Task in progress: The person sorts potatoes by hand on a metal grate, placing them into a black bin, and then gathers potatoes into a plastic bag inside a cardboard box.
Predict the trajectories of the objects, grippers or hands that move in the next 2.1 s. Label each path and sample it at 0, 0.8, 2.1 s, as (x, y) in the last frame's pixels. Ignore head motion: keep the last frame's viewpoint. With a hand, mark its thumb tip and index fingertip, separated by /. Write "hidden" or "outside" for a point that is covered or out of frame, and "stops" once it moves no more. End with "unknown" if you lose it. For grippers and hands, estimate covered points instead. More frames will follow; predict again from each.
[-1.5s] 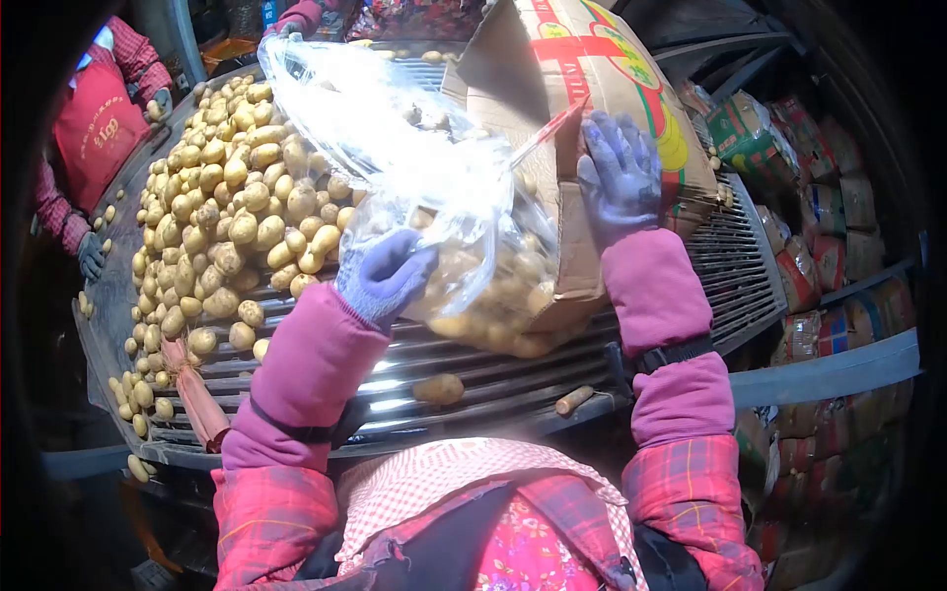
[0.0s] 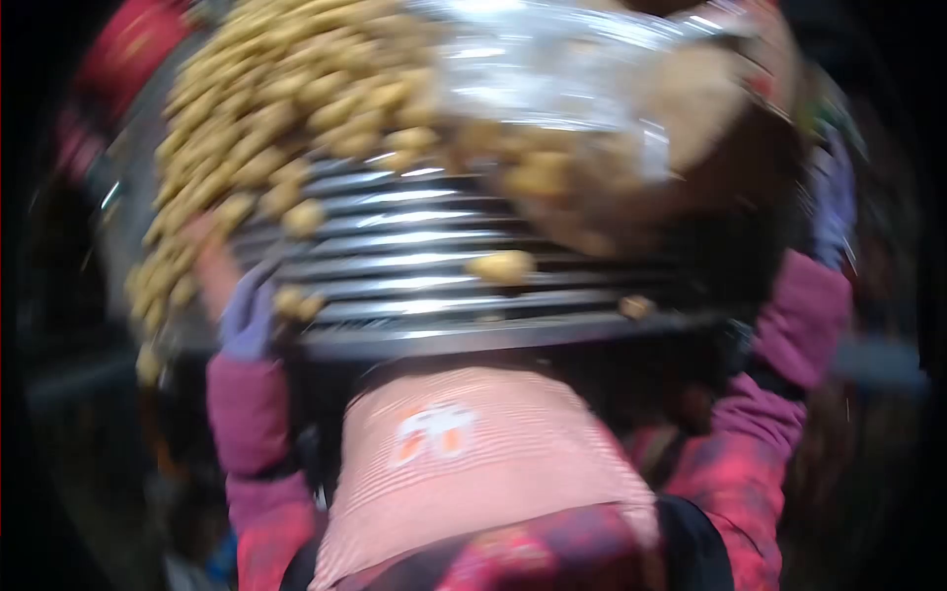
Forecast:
printed cardboard box: (718, 111) (718, 111) (709, 73)
wooden-handled knife: (638, 307) hidden (826, 258)
left hand: (268, 291)/(271, 268) (401, 185)/(415, 167) (662, 15)/(647, 44)
right hand: (832, 162)/(824, 132) (660, 296)/(663, 292) (838, 281)/(823, 223)

